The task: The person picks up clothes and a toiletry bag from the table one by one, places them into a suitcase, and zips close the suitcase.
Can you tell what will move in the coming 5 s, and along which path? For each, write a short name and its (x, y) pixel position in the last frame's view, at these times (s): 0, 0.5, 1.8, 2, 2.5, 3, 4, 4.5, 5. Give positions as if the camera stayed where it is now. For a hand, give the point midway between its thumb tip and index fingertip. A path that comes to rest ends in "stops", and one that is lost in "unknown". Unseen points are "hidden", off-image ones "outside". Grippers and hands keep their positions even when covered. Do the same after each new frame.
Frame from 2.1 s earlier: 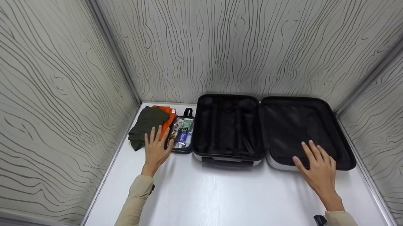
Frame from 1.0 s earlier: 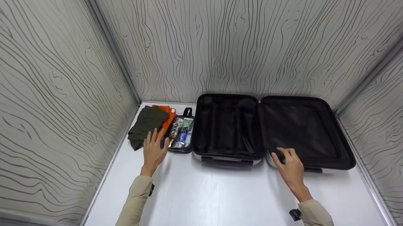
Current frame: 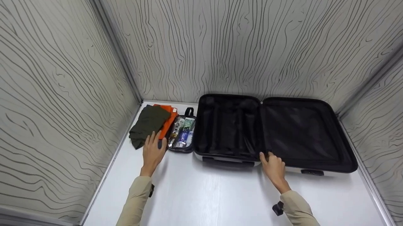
left hand: (168, 140) (165, 141) (157, 143) (152, 143) (150, 143) (148, 142) (146, 142) (146, 140) (143, 136)

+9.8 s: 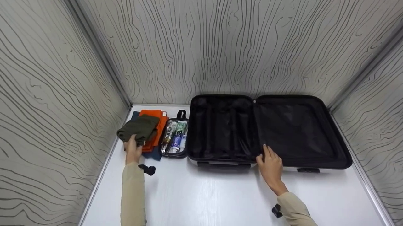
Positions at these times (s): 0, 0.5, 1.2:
dark green folded garment: (139, 129) (140, 125) (141, 120)
left hand: (138, 139) (138, 131) (139, 125)

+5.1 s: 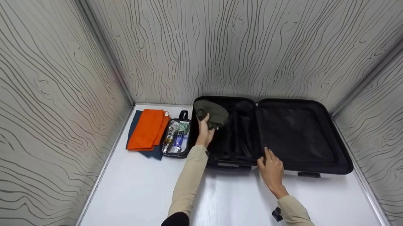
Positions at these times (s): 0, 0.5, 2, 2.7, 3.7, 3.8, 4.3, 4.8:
dark green folded garment: (211, 114) (210, 124) (216, 133) stops
left hand: (209, 117) (207, 127) (213, 141) (211, 137) (213, 137) (213, 137) (213, 135) (208, 129)

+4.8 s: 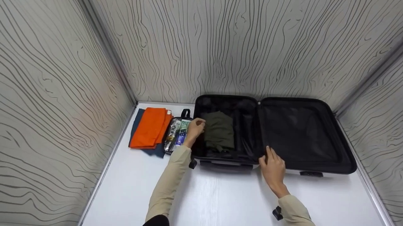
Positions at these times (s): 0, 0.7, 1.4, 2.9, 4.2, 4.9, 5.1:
left hand: (209, 128) (201, 123) (198, 123) (189, 125) (175, 128) (168, 130) (165, 131)

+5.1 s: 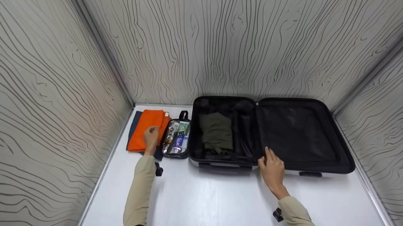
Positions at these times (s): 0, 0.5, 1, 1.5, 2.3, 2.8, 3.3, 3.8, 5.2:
left hand: (163, 133) (157, 136) (151, 141) (146, 143) (140, 148) (139, 148) (137, 146) (139, 145) (146, 144)

